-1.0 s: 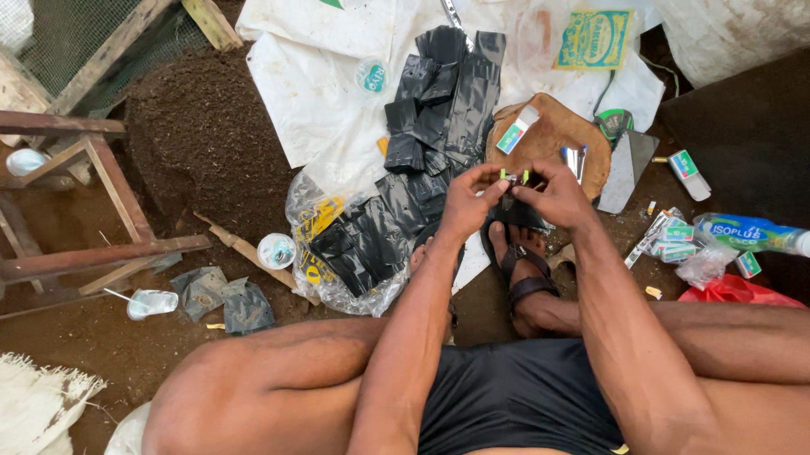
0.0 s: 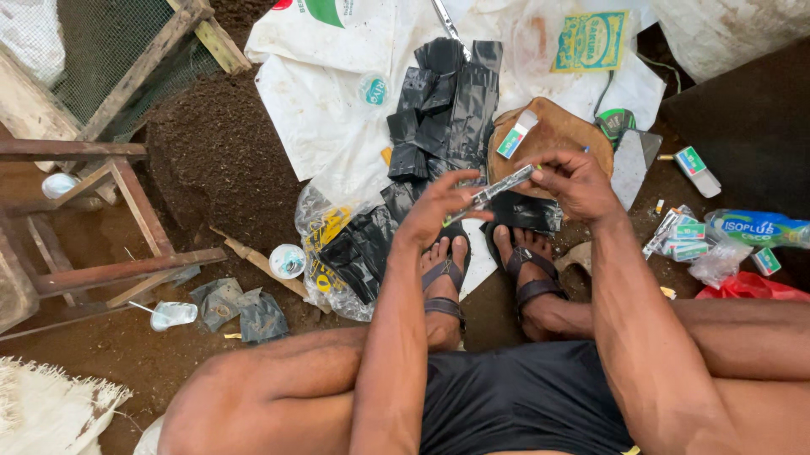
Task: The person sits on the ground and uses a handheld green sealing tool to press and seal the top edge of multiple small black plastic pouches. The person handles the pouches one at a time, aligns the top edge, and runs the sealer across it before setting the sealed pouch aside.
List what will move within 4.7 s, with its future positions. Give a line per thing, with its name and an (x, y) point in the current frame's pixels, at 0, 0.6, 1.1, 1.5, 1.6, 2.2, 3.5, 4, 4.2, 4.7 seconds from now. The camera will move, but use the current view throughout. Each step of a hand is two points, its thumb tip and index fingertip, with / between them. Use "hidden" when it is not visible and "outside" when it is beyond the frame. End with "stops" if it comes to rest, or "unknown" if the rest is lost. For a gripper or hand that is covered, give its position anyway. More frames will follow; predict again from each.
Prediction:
green and metal stapler: (491, 193) (472, 176) (494, 136) (505, 137) (506, 138) (499, 145) (488, 155) (499, 160) (512, 162) (496, 187)
small green and white staple box: (516, 134) (516, 134) (510, 144) (515, 145) (514, 146) (509, 150) (510, 147) (517, 148) (511, 154) (500, 167)
left hand: (468, 196)/(476, 178) (497, 187)/(481, 190) (518, 166)/(490, 150) (508, 160)/(500, 138) (508, 161)/(501, 137) (506, 161)/(494, 142) (492, 163)/(493, 162) (506, 153)/(497, 189) (512, 157)/(507, 189) (488, 172)/(513, 155)
right hand: (533, 175)/(524, 165) (532, 155)/(529, 144) (531, 142)/(524, 127) (534, 142)/(534, 133) (532, 146)/(533, 133) (521, 143)/(529, 136) (540, 175)/(535, 151) (537, 141)/(541, 138) (535, 134)/(535, 126) (529, 137)/(530, 128)

